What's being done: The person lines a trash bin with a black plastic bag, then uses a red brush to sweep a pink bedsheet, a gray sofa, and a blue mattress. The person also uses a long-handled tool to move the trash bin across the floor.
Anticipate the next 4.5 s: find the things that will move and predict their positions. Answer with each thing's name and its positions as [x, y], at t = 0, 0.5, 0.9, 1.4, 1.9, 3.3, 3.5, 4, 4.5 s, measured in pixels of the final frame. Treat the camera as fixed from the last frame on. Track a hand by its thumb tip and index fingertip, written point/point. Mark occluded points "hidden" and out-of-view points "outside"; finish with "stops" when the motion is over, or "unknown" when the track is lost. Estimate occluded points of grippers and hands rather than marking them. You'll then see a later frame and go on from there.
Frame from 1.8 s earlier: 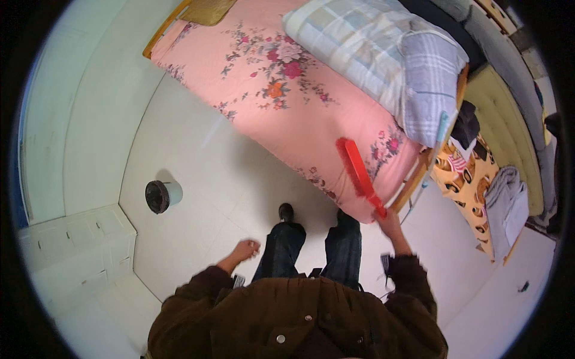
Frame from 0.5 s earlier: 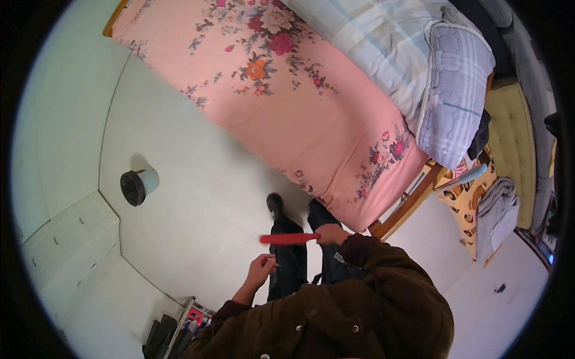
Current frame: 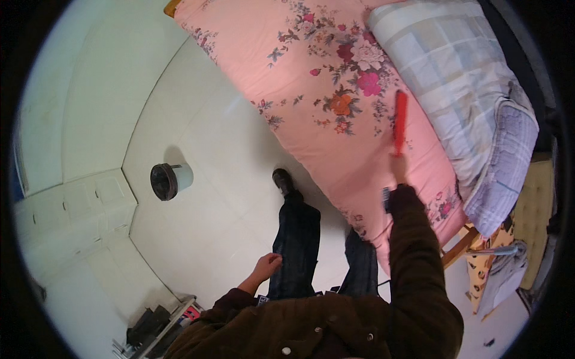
red hand brush: [400, 124] [331, 75] [240, 134] [374, 22] [224, 60] [177, 97] [205, 35] [257, 45] [347, 58]
left hand: [280, 259]/[281, 259] [218, 213]/[222, 215] [234, 193]/[237, 195] [233, 154]/[236, 156] [195, 136]/[199, 141] [173, 85]/[178, 89] [171, 75]/[176, 78] [185, 76]/[190, 79] [193, 68]/[197, 72]
right hand: [388, 152]/[391, 158] [343, 110]/[344, 109] [263, 158]/[268, 156] [369, 42]/[378, 44] [242, 79]/[246, 77] [190, 89]/[195, 88] [218, 42]/[224, 40] [259, 66]/[268, 67] [325, 78]/[331, 84]

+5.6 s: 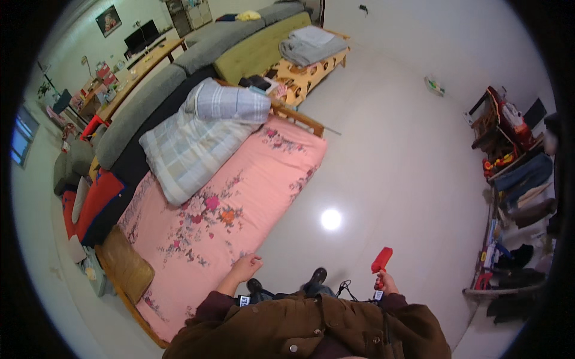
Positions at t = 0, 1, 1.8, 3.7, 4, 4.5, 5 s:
red hand brush: [381, 263] [440, 205] [414, 68] [358, 13] [342, 7] [321, 5] [311, 5]
olive green jacket: [304, 4] [304, 4] [304, 4] [304, 4] [304, 4] [304, 4] [289, 8]
left hand: [261, 263]/[258, 259] [317, 133]/[313, 133] [331, 110]/[329, 113] [332, 15]/[331, 17] [326, 11]/[326, 13] [295, 1]/[291, 2] [286, 7]/[284, 8]
right hand: [381, 269]/[379, 274] [440, 214]/[437, 219] [422, 78]/[422, 82] [364, 14]/[365, 16] [350, 8]/[351, 9] [330, 5]/[331, 6] [320, 3]/[320, 5]

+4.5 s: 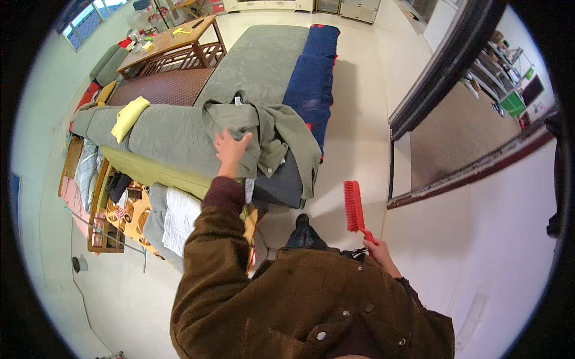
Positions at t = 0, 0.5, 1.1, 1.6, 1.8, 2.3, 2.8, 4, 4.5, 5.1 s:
red hand brush: [356, 212] [359, 174] [335, 132] [309, 146] [308, 147] [311, 149] [315, 146] [296, 137] [240, 91] [209, 139]
olive green jacket: [263, 133] [274, 130] [218, 173] [205, 189] [197, 191] [232, 202] [248, 210] [179, 286] [104, 225] [168, 220]
left hand: [248, 139]/[228, 135] [259, 124]/[258, 121] [69, 171]/[66, 167] [111, 175]/[111, 166] [107, 174]/[100, 173] [268, 167]/[267, 164] [272, 181]/[254, 182] [67, 277]/[71, 286] unknown
right hand: [365, 240]/[365, 243] [371, 201]/[370, 204] [354, 147]/[356, 151] [325, 156]/[330, 160] [322, 161]/[327, 164] [328, 165]/[334, 170] [340, 154]/[342, 157] [320, 138]/[323, 140] [272, 103]/[270, 101] [239, 130]/[237, 125]

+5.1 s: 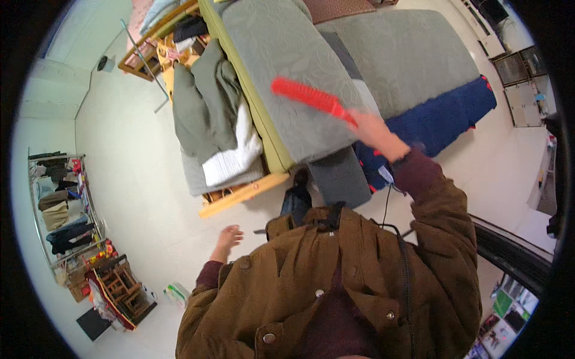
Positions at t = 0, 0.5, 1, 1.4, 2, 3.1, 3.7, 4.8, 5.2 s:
red hand brush: [313, 99] [395, 158] [342, 235] [340, 256] [442, 131] [451, 159] [436, 115] [493, 165] [454, 93]
left hand: [235, 225]/[238, 226] [300, 255]/[299, 254] [304, 272]/[301, 270] [303, 274]/[300, 272] [325, 269]/[321, 268] [377, 231]/[371, 229] [404, 199]/[397, 197] [457, 125]/[455, 106] [454, 127]/[452, 107]
right hand: [349, 125]/[352, 117] [400, 183]/[402, 180] [375, 236]/[377, 231] [364, 257]/[367, 249] [445, 154]/[446, 157] [448, 179]/[446, 179] [442, 139]/[440, 141] [488, 173]/[484, 174] [464, 113]/[463, 117]

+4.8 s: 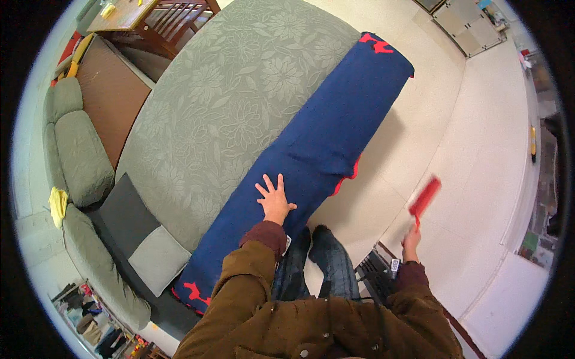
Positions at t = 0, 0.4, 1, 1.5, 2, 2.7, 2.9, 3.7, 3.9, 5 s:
red hand brush: [423, 199] [284, 135] [338, 102] [451, 144] [319, 91] [335, 107] [359, 99] [449, 100] [459, 90] [329, 74]
left hand: [293, 207]/[279, 175] [291, 210]/[277, 176] [302, 202]/[269, 177] [300, 201]/[268, 178] [297, 204]/[264, 182] [293, 200]/[260, 188] [298, 207]/[274, 199] [397, 154]/[383, 151] [404, 133]/[391, 131] [388, 74]/[367, 73]
right hand: [411, 221]/[404, 224] [317, 159]/[324, 160] [369, 134]/[369, 136] [444, 146]/[440, 151] [346, 104]/[352, 104] [373, 127]/[374, 126] [393, 119]/[394, 122] [450, 105]/[449, 111] [470, 104]/[470, 115] [350, 63]/[350, 63]

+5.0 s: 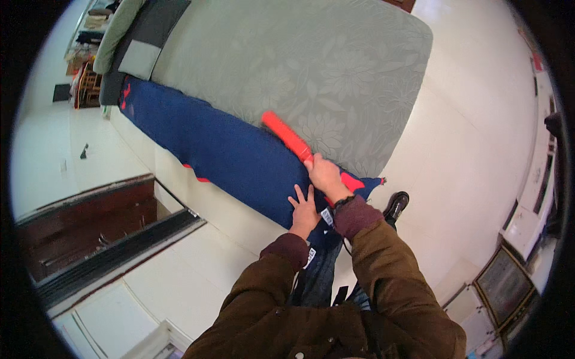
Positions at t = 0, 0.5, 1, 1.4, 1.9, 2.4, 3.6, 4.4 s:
red hand brush: [288, 137] [450, 115] [435, 71] [313, 116] [459, 42] [327, 89] [402, 10] outside
left hand: [321, 214]/[312, 186] [345, 200]/[308, 185] [342, 201]/[305, 189] [342, 200]/[307, 190] [343, 209]/[309, 194] [387, 123]/[367, 110] [415, 59]/[395, 66] [414, 61]/[412, 69]
right hand: [313, 162]/[322, 163] [455, 155]/[451, 164] [446, 97]/[444, 107] [349, 133]/[353, 133] [460, 47]/[461, 55] [358, 90]/[361, 91] [433, 10]/[432, 11] outside

